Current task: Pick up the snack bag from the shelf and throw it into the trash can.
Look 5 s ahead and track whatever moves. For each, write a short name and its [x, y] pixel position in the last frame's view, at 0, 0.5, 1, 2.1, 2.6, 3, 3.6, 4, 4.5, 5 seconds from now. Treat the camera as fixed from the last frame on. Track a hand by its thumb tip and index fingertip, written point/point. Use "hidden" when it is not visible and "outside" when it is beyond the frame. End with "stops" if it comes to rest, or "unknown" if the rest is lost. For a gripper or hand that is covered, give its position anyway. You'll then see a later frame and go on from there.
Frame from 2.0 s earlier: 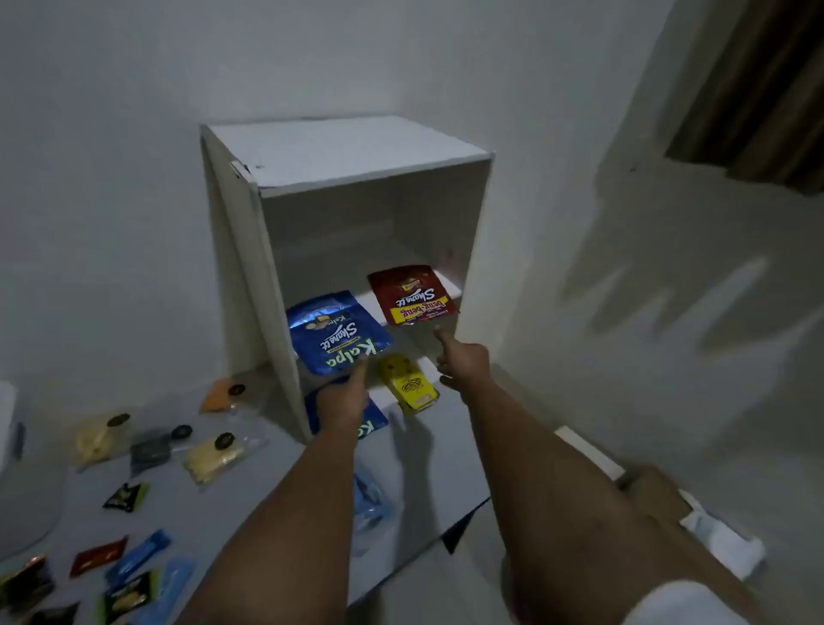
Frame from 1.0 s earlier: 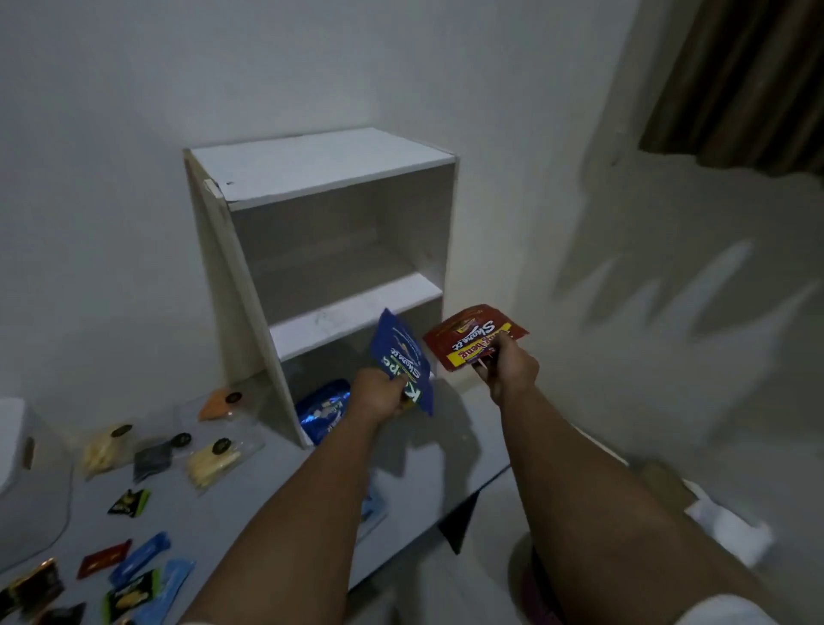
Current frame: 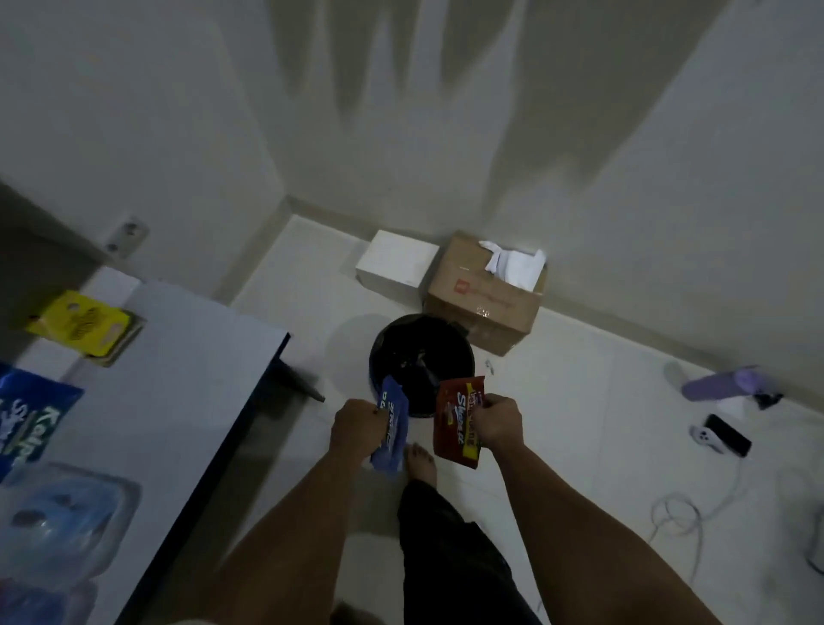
blue Kalpa snack bag: [391, 424] [422, 328] hidden hidden hidden hidden hidden hidden hidden hidden
red snack bag: [458, 420] [437, 368] [416, 382] stops
blue Kalpa snack bag: [23, 419] [23, 419] [23, 419] [23, 419] [17, 413] [4, 389] [183, 371] [365, 400] [419, 337] [395, 393]
yellow snack packet: [82, 323] [82, 323] [82, 323] [82, 323] [76, 321] [78, 323] [300, 377] [447, 403] [439, 340] [390, 381]
left hand: [382, 410]/[370, 432] [415, 341]/[416, 344] [331, 365]/[325, 369] outside [7, 431]/outside outside [157, 386]/[158, 390] [344, 393]/[346, 386] [422, 334]/[416, 338] [309, 391]/[310, 404]
right hand: [477, 411]/[469, 415] [454, 340]/[449, 339] [380, 338]/[380, 341] [81, 325]/[120, 306] [57, 339]/[104, 309] [82, 335]/[106, 332] [310, 388]/[318, 383] [453, 405]/[460, 408] [460, 340]/[468, 346] [385, 367]/[388, 375]

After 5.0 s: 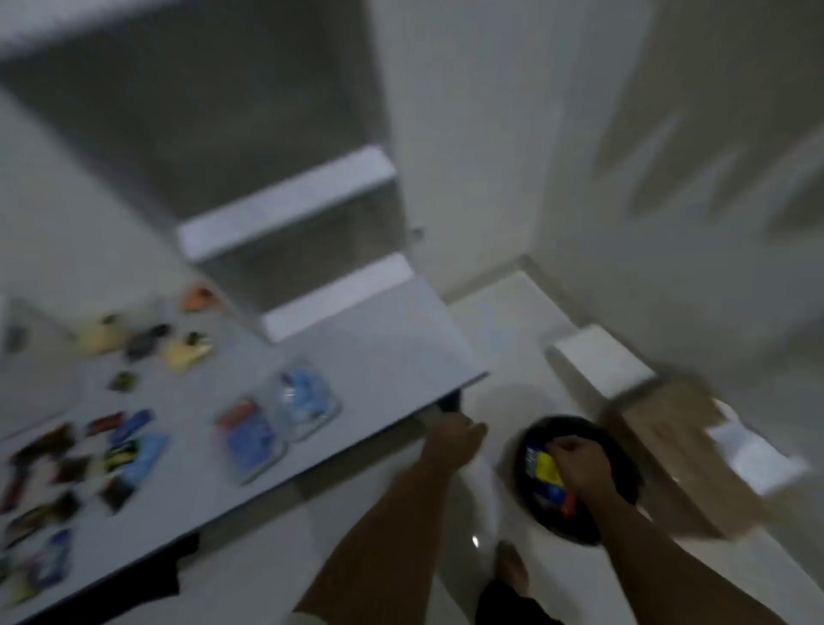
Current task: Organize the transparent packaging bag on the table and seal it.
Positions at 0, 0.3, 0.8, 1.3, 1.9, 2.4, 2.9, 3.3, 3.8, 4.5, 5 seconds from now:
clear bag of pale yellow snacks: [106, 331] [106, 331] [106, 331] [106, 331] [96, 327] [33, 317] outside outside outside outside outside
left hand: [483, 429]/[473, 438] [248, 469]/[252, 480] [34, 509]/[55, 517] [60, 363]/[63, 362] [87, 331]/[86, 335] outside outside outside outside outside outside
right hand: [548, 453]/[546, 461] [361, 447]/[364, 453] [163, 450]/[159, 466] [117, 325]/[111, 332] [127, 306]/[125, 314] outside outside outside outside outside outside

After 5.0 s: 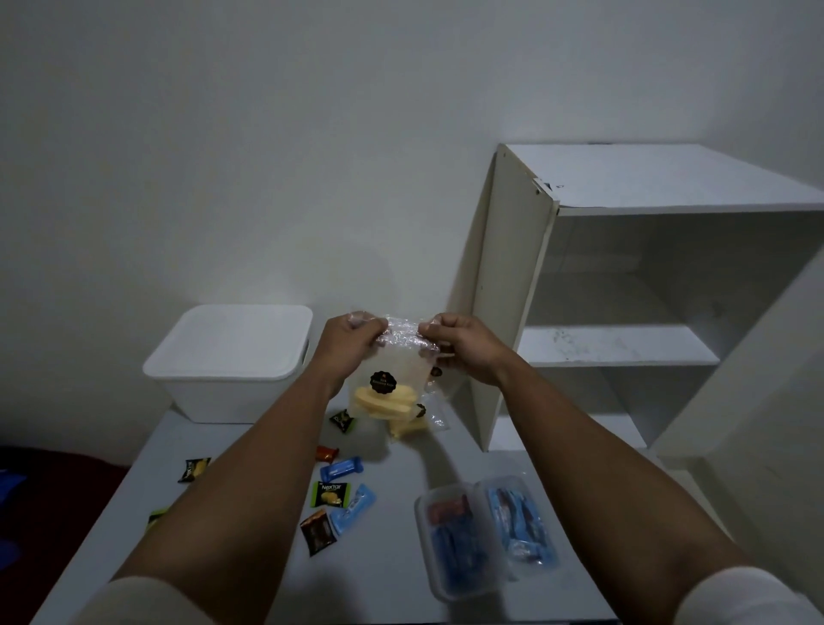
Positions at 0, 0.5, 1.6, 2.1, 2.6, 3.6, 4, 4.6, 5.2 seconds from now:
clear bag of pale yellow snacks: [390, 375] [404, 379] [390, 368] [355, 359] [275, 368] [274, 352] [267, 360] [259, 355] [269, 351]
left hand: [385, 324]/[387, 331] [382, 318]/[392, 334] [353, 304]/[366, 327] [335, 305]/[339, 332] [296, 330]/[300, 340] [283, 315]/[283, 329] [281, 323]/[282, 340] [268, 330]/[266, 339] [273, 321]/[274, 336]
right hand: [420, 332]/[426, 337] [436, 333]/[437, 338] [425, 314]/[416, 323] [363, 322]/[358, 324] [299, 334]/[304, 343] [292, 341]/[294, 342] [288, 340]/[292, 340] [270, 363]/[279, 353] [294, 324]/[289, 331]

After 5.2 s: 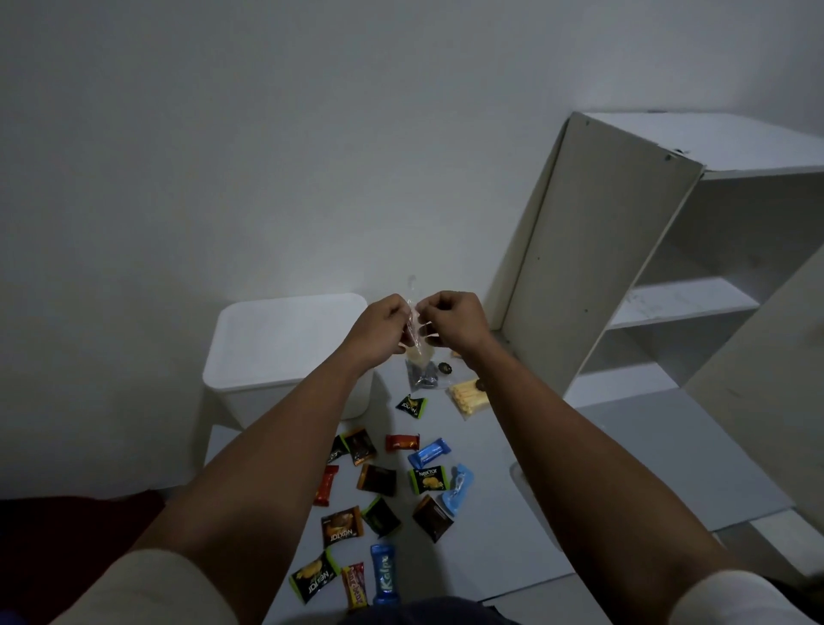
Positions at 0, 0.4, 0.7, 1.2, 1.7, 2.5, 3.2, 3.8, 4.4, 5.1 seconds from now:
clear bag of pale yellow snacks: [417, 340] [403, 347] [409, 349] [400, 363] [401, 357] [427, 351] [418, 344] [429, 344] [443, 329] [399, 323]
left hand: [403, 308]/[409, 324] [400, 303]/[414, 310] [408, 293]/[405, 301] [408, 297]/[410, 312] [388, 286]/[395, 306] [392, 278]/[371, 294] [417, 301]/[422, 322] [427, 311]/[425, 328] [426, 293]/[434, 302] [386, 317]/[391, 331]
right hand: [424, 309]/[419, 318] [416, 307]/[416, 312] [428, 304]/[429, 313] [426, 311]/[429, 322] [437, 309]/[441, 322] [446, 303]/[453, 322] [431, 307]/[432, 317] [439, 311]/[437, 319] [437, 299]/[437, 298] [413, 301]/[407, 304]

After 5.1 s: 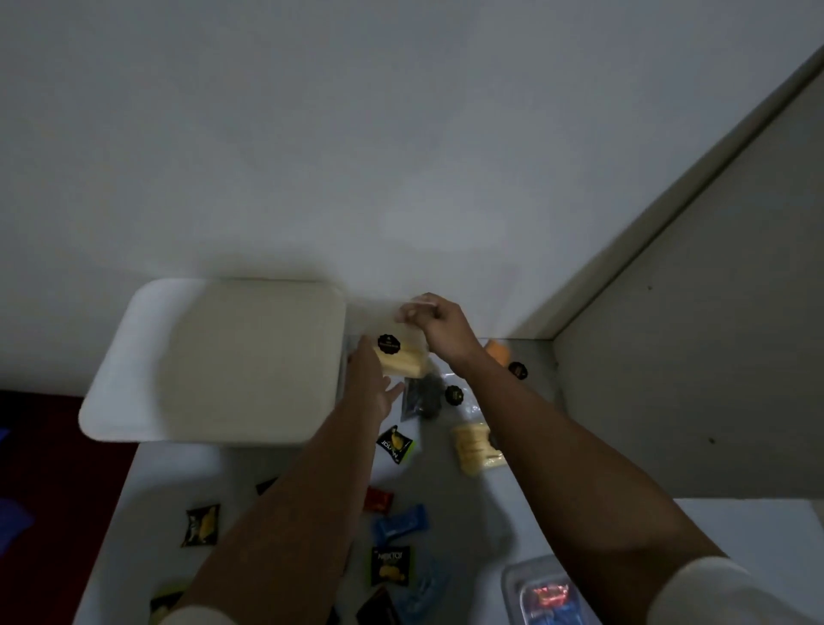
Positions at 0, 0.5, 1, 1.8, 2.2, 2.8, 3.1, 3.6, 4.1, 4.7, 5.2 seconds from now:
clear bag of dark snacks: [433, 396] [433, 396] [443, 395] [447, 396] [445, 397] [445, 398] [443, 412] [406, 497] [417, 574] [490, 596] [506, 608]
left hand: [373, 334]/[382, 344] [372, 345]/[372, 364] [432, 391]/[435, 389] [437, 395]/[434, 392] [429, 402]/[426, 397] [423, 400]/[420, 405] [440, 374]/[433, 399] [426, 473]/[420, 493] [407, 563]/[395, 590] [472, 618]/outside outside/[513, 605]
right hand: [416, 318]/[408, 320] [412, 330]/[410, 321] [506, 387]/[506, 394] [480, 410]/[488, 409] [490, 416]/[493, 418] [491, 406]/[499, 420] [469, 400]/[470, 411] [436, 498]/[443, 498] [448, 570]/[462, 537] [541, 582]/[527, 551] [534, 572]/[524, 559]

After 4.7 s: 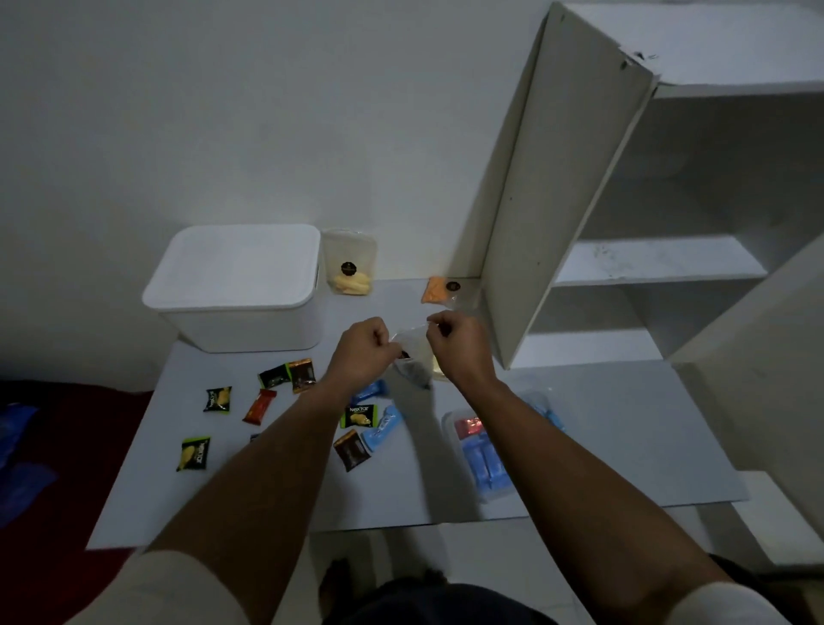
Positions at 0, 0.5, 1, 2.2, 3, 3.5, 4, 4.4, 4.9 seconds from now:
clear bag of dark snacks: [411, 361] [420, 358] [430, 357] [414, 358] [363, 349] [344, 355] [329, 347] [317, 362] [311, 371]
left hand: [394, 352]/[384, 350] [411, 332]/[412, 326] [408, 320]/[414, 330] [405, 309]/[414, 317] [357, 295]/[359, 301] [330, 297]/[340, 309] [322, 293]/[330, 306] [317, 301]/[327, 319] [314, 313]/[322, 329]
right hand: [433, 327]/[428, 321] [426, 317]/[422, 317] [437, 306]/[436, 313] [423, 311]/[428, 318] [400, 301]/[403, 308] [374, 309]/[372, 318] [353, 312]/[359, 314] [343, 315]/[348, 323] [333, 320]/[338, 327]

